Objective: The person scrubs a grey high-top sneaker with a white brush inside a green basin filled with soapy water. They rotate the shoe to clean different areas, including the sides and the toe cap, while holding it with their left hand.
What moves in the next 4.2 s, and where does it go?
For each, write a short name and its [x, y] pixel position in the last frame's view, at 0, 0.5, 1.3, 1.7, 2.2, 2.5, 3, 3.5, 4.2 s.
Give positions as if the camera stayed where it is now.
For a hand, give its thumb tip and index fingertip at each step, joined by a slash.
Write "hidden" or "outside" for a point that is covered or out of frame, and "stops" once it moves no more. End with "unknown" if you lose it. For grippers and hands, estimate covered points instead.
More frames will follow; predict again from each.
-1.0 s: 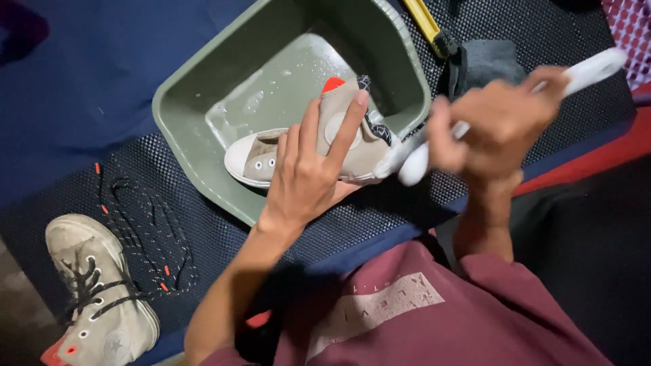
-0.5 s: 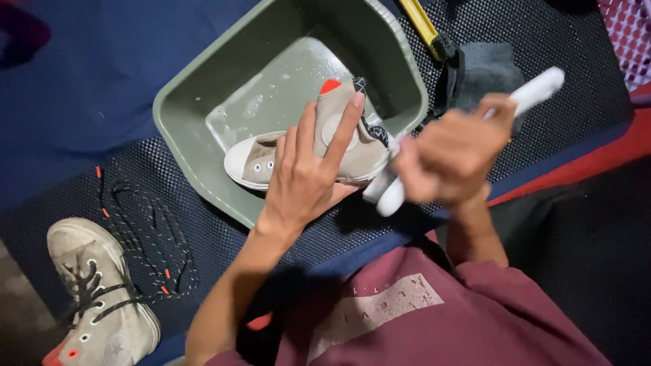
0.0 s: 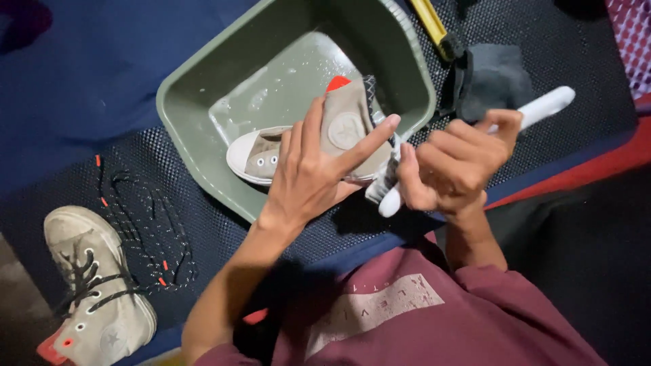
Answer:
white scrub brush: [468, 150] [468, 147] [431, 153] [426, 135] [424, 155] [426, 141] [418, 163] [417, 171] [441, 135]
left hand: [391, 186]/[389, 126] [379, 169]/[371, 136] [357, 188]/[358, 172] [322, 177]/[317, 189] [314, 173]/[316, 181] [328, 177]/[318, 180] [330, 179]/[318, 178] [339, 188]/[331, 169] [340, 164]/[337, 157]
right hand: [418, 127]/[432, 165] [436, 118]/[448, 155] [390, 141]/[417, 171] [386, 142]/[408, 172] [377, 158]/[402, 188] [384, 146]/[400, 177] [372, 157]/[399, 188] [371, 161]/[397, 191] [402, 107]/[416, 150]

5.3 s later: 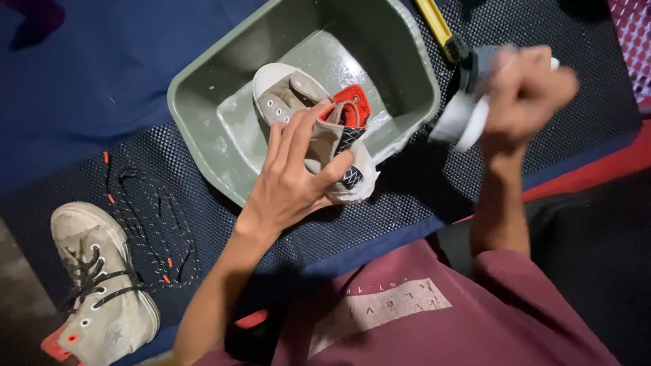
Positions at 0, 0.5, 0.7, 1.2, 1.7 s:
left hand: [358, 169]/[348, 149] [361, 177]/[349, 152] [358, 174]/[350, 155] [363, 184]/[350, 148] [359, 175]/[351, 140]

